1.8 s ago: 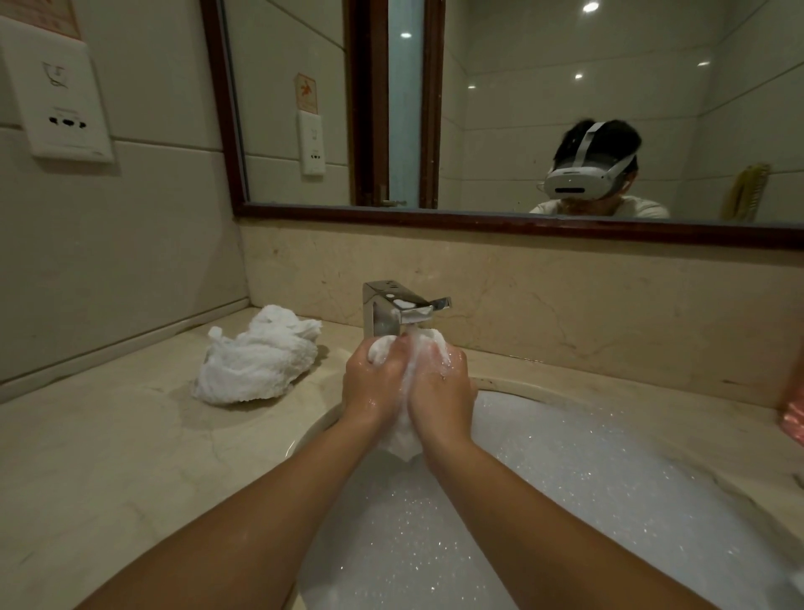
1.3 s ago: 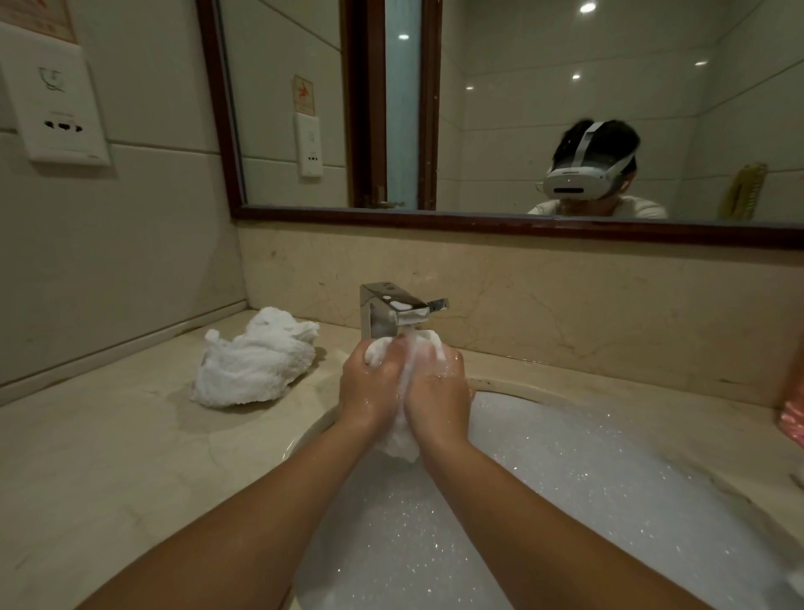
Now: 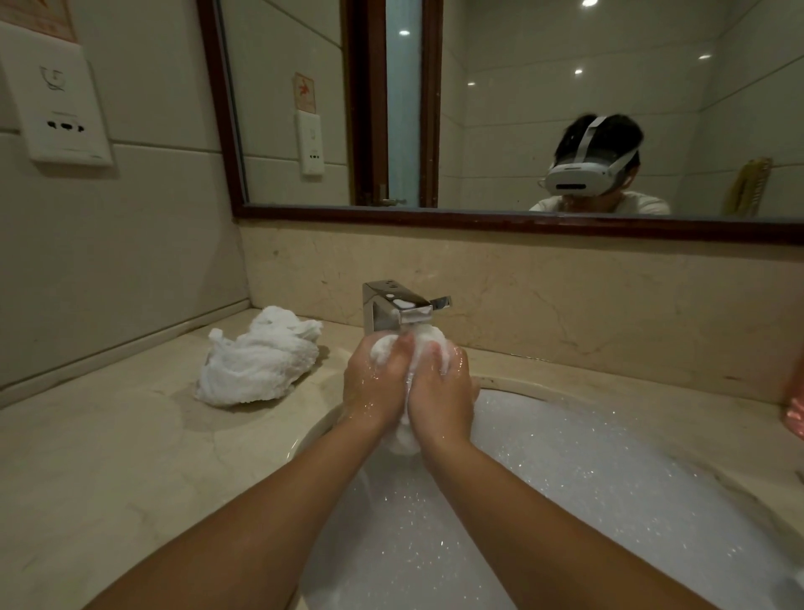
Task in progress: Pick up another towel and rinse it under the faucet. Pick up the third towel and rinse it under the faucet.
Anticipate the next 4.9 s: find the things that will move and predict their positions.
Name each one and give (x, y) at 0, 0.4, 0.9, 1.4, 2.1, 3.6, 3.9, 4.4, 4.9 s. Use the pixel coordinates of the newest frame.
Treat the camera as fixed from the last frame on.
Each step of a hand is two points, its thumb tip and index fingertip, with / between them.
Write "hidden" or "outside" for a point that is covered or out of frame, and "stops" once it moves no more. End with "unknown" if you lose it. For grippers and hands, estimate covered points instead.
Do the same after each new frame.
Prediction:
white towel: (410, 371) (412, 368) (409, 382) (340, 369) (166, 372) hidden (187, 396) stops
white towel with red flower logo: hidden hidden hidden hidden (758, 312) outside outside (422, 360) (405, 398)
left hand: (407, 324)/(405, 335) (413, 329)/(404, 340) (417, 339)/(404, 355) (321, 308)/(303, 312) (261, 257)/(264, 295) outside outside (406, 320)/(416, 354) (407, 359)/(413, 376)
right hand: (439, 341)/(439, 338) (430, 337)/(430, 342) (436, 337)/(425, 362) (350, 308)/(370, 323) (298, 293)/(307, 308) outside outside (449, 355)/(455, 356) (433, 374)/(451, 369)

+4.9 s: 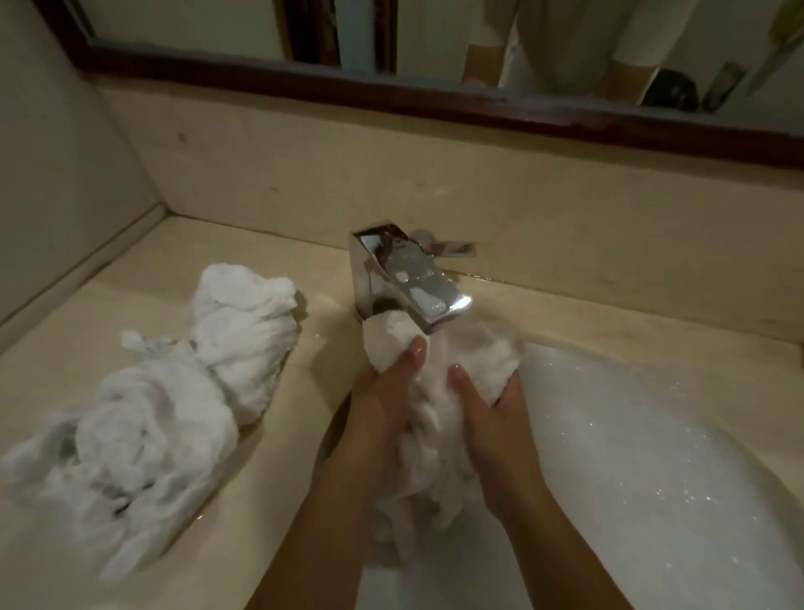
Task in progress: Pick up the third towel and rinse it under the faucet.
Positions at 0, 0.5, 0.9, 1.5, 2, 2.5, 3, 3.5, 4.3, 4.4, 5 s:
white towel with red flower logo: (433, 415) (435, 426) (419, 429) (447, 434) (446, 438) (447, 433) (439, 429) (432, 433) (436, 431) (437, 430) (431, 444)
left hand: (421, 339)/(426, 347) (407, 338)/(414, 349) (407, 331)/(405, 333) (411, 328)/(423, 333) (426, 333)/(431, 342) (449, 331)/(441, 313) (439, 339)/(433, 337) (424, 329)/(418, 324) (421, 328)/(434, 332) (417, 326)/(437, 337) (412, 318)/(430, 346)
right hand: (458, 362)/(473, 340) (460, 374)/(459, 354) (459, 368)/(484, 353) (502, 353)/(460, 366) (472, 337)/(442, 348) (477, 347)/(464, 345) (481, 357)/(463, 354) (466, 353)/(463, 342) (486, 352)/(467, 348) (489, 350)/(468, 345) (428, 375)/(438, 356)

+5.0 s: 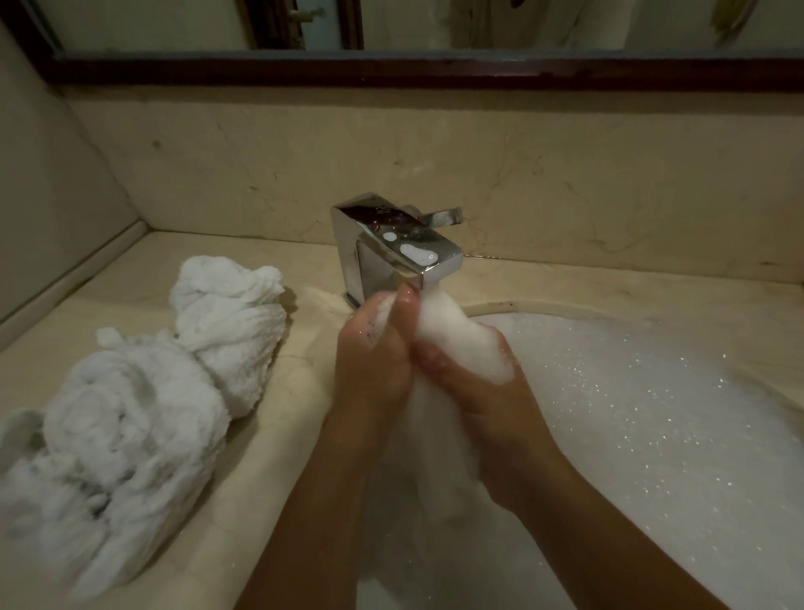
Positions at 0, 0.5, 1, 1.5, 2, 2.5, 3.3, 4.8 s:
white towel with red flower logo: (437, 400) (450, 388) (450, 384) (458, 385) (443, 383) (448, 384) (445, 385) (453, 376)
left hand: (404, 285)/(425, 311) (452, 310)/(424, 311) (420, 296)/(436, 306) (436, 292)/(444, 309) (413, 287)/(433, 303) (461, 312)/(444, 328) (449, 310)/(420, 303) (463, 327)/(434, 304)
right hand: (427, 337)/(435, 320) (468, 326)/(490, 307) (472, 333)/(468, 317) (478, 331)/(471, 324) (470, 326)/(463, 317) (472, 321)/(470, 308) (473, 320)/(461, 308) (468, 305)/(451, 307)

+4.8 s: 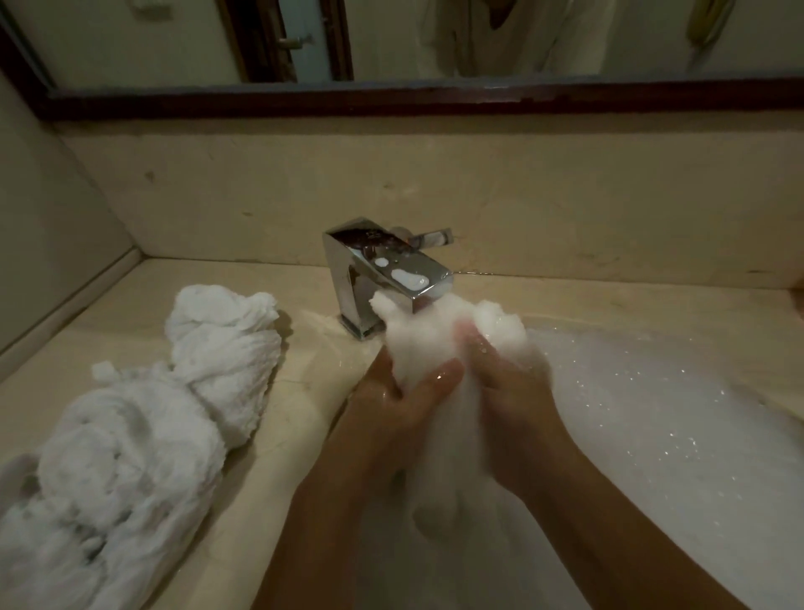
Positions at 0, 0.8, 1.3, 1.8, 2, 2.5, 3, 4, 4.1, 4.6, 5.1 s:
white towel with red flower logo: (450, 396) (435, 394) (441, 392) (432, 389) (444, 383) (431, 382) (422, 356) (426, 347) (435, 354) (432, 349) (437, 354)
left hand: (457, 348)/(428, 323) (427, 334)/(421, 334) (426, 357)/(420, 345) (432, 325)/(419, 322) (457, 334)/(440, 331) (416, 321)/(427, 331) (414, 311)/(408, 340) (410, 307)/(412, 304) (410, 308)/(411, 301) (435, 330)/(438, 331) (417, 304)/(424, 329)
right hand: (462, 325)/(445, 326) (439, 360)/(450, 312) (448, 331)/(453, 317) (443, 332)/(479, 308) (457, 317)/(459, 324) (449, 328)/(460, 326) (438, 341)/(455, 335) (458, 328)/(440, 340) (473, 328)/(443, 343) (465, 330)/(460, 349) (456, 329)/(453, 342)

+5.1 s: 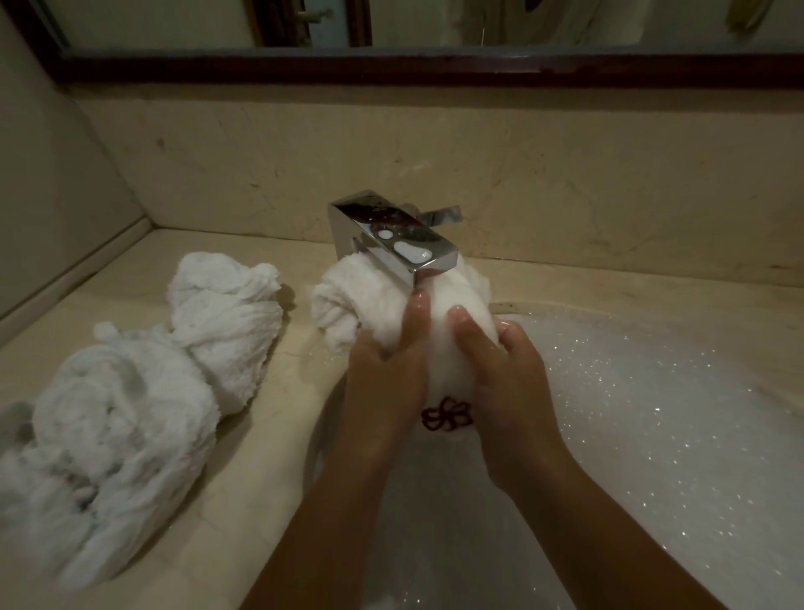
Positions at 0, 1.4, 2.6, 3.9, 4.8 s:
white towel with red flower logo: (437, 333) (430, 354) (443, 375) (448, 387) (448, 387)
left hand: (419, 280)/(425, 308) (406, 306)/(382, 301) (415, 302)/(449, 314) (420, 309)/(427, 304) (415, 292)/(440, 319)
right hand: (458, 308)/(454, 323) (450, 318)/(460, 312) (454, 349)/(495, 303) (487, 312)/(442, 319) (508, 305)/(488, 309)

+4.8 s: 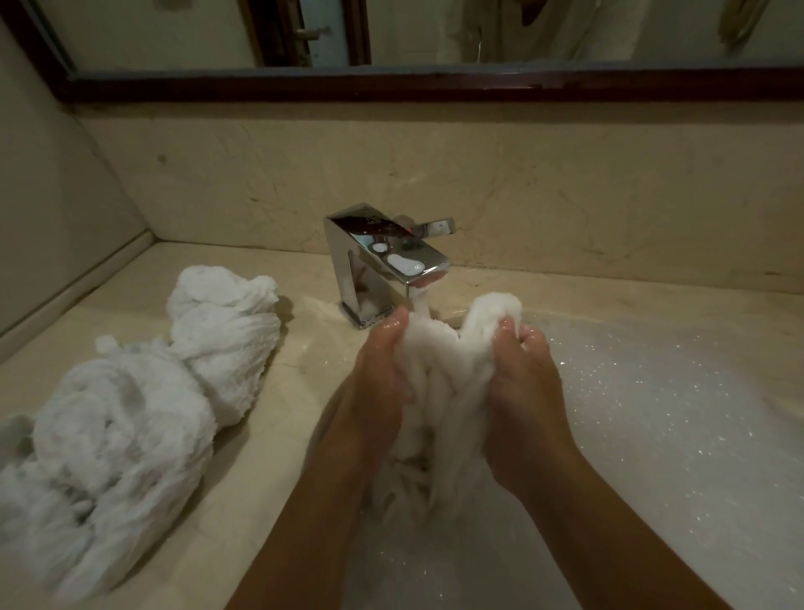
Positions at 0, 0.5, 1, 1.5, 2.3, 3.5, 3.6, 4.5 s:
white towel with red flower logo: (443, 396) (435, 400) (433, 401) (444, 396) (437, 397) (436, 395) (438, 387) (441, 377)
left hand: (409, 303)/(436, 329) (414, 301)/(428, 321) (425, 308)/(424, 325) (437, 333)/(419, 325) (404, 322)/(407, 316) (462, 339)/(445, 334) (466, 355)/(443, 326) (479, 368)/(449, 347)
right hand: (502, 314)/(483, 318) (444, 332)/(479, 322) (427, 355)/(441, 336) (454, 337)/(456, 329) (453, 324)/(441, 325) (458, 320)/(482, 319) (465, 312)/(485, 321) (457, 312)/(492, 325)

